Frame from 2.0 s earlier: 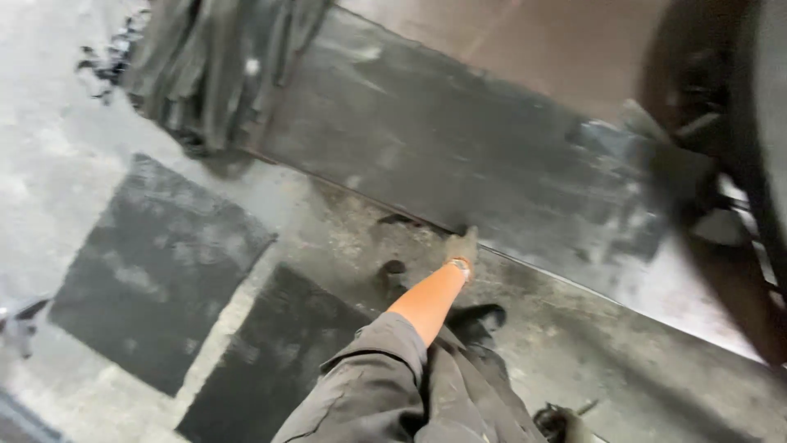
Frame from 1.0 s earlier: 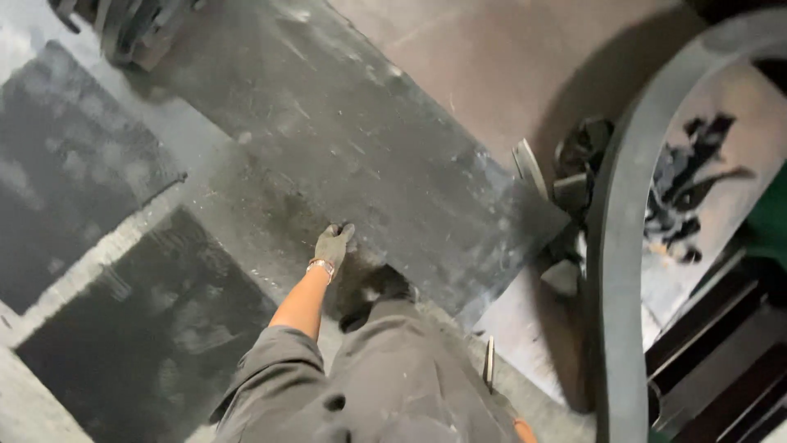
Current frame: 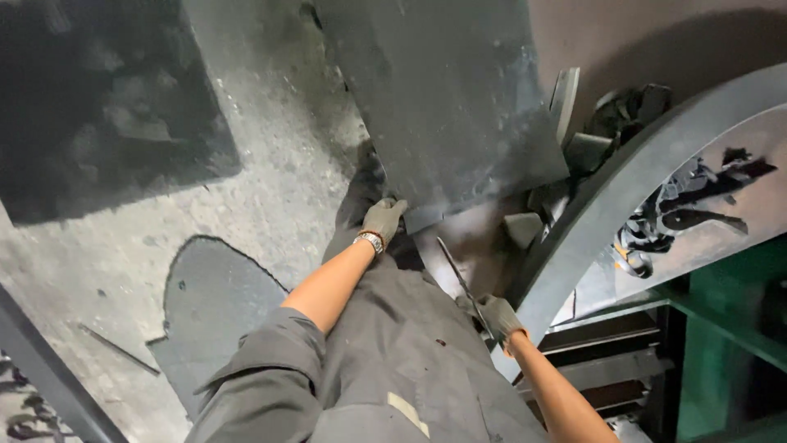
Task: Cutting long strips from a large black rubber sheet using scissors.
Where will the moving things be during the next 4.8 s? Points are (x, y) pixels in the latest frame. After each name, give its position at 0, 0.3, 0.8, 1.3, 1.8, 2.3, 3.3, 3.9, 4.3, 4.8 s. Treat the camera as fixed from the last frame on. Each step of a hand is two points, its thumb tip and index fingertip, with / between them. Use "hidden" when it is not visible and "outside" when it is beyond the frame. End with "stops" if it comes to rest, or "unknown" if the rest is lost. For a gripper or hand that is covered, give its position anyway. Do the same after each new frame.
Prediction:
large black rubber sheet: (443, 86) (448, 107) (453, 121) stops
long metal scissors: (469, 295) (452, 281) (437, 273) (431, 268) (447, 283) (448, 276) (434, 258) (430, 253) (433, 256) (424, 236)
left hand: (405, 203)/(399, 207) (409, 221)/(407, 222) (398, 224)/(404, 225) (398, 225)/(403, 226) (393, 225)/(397, 227) (405, 218)/(402, 217) (406, 219)/(407, 219) (407, 220)/(407, 219) (405, 219)/(407, 217) (410, 221)/(412, 221)
right hand: (462, 301)/(472, 310) (448, 290)/(457, 304) (430, 282)/(449, 293) (429, 278)/(445, 283) (442, 295)/(460, 302) (454, 287)/(461, 298) (426, 271)/(440, 275) (424, 276)/(441, 277) (426, 273)/(442, 277) (416, 250)/(433, 261)

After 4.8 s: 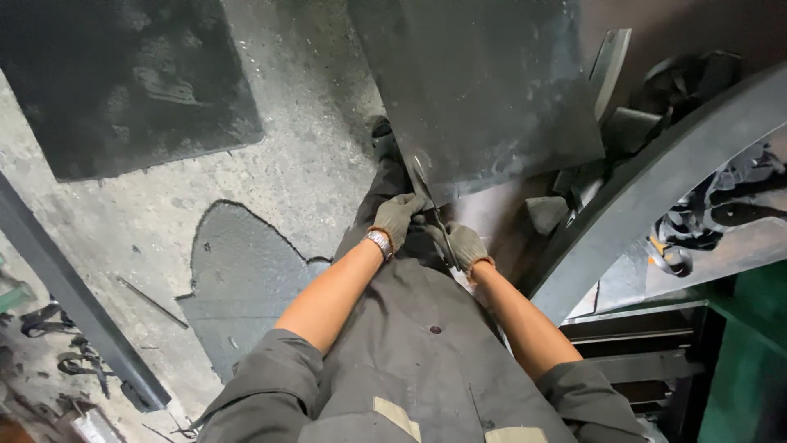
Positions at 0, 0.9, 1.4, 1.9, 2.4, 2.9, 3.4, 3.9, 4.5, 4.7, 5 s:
large black rubber sheet: (476, 84) (473, 77) (472, 68) (473, 71) (466, 45) (458, 15) (454, 14) (450, 2) (457, 12) (455, 7) outside
long metal scissors: (437, 214) (433, 213) (431, 197) (428, 195) (421, 167) (419, 166) (419, 170) (413, 139) (408, 141) (411, 145) (402, 110)
left hand: (422, 197)/(425, 198) (412, 172)/(397, 150) (412, 163)/(396, 138) (406, 146)/(388, 129) (407, 148)/(397, 129) (390, 107)/(369, 80) (390, 103)/(371, 87) (385, 103)/(371, 80) (379, 86)/(361, 60) (379, 86)/(362, 60) (379, 78)/(364, 58)
right hand: (426, 229)/(444, 241) (426, 230)/(441, 235) (425, 214)/(437, 219) (425, 213)/(438, 220) (421, 185)/(429, 193) (414, 182)/(427, 189) (423, 185)/(431, 190) (410, 154)/(423, 161) (405, 154)/(419, 162) (415, 155)/(425, 163) (401, 130)/(412, 139)

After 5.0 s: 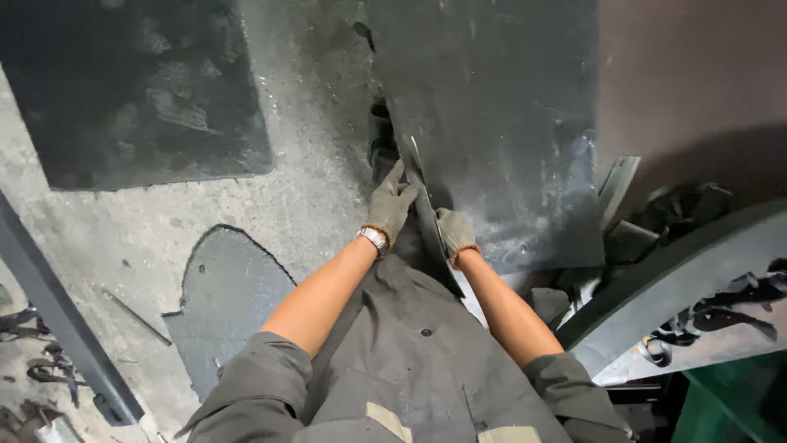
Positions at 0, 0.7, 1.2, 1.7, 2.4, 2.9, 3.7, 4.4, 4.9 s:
large black rubber sheet: (492, 126) (489, 112) (487, 101) (487, 95) (483, 91) (486, 67) (480, 28) outside outside
long metal scissors: (428, 197) (424, 198) (425, 185) (420, 168) (419, 169) (415, 134) (408, 141) (405, 111) (403, 106)
left hand: (417, 185)/(403, 159) (406, 158)/(391, 132) (407, 157)/(397, 129) (399, 126)/(384, 101) (396, 120)/(382, 98) (394, 99)/(377, 78) (386, 72)/(372, 54) (375, 28)/(361, 4) (374, 22)/(362, 6)
right hand: (426, 218)/(434, 222) (424, 213)/(434, 221) (422, 200)/(433, 206) (417, 184)/(426, 191) (416, 183)/(427, 190) (408, 150)/(421, 163) (404, 150)/(418, 163) (399, 124)/(411, 136) (395, 117)/(409, 130)

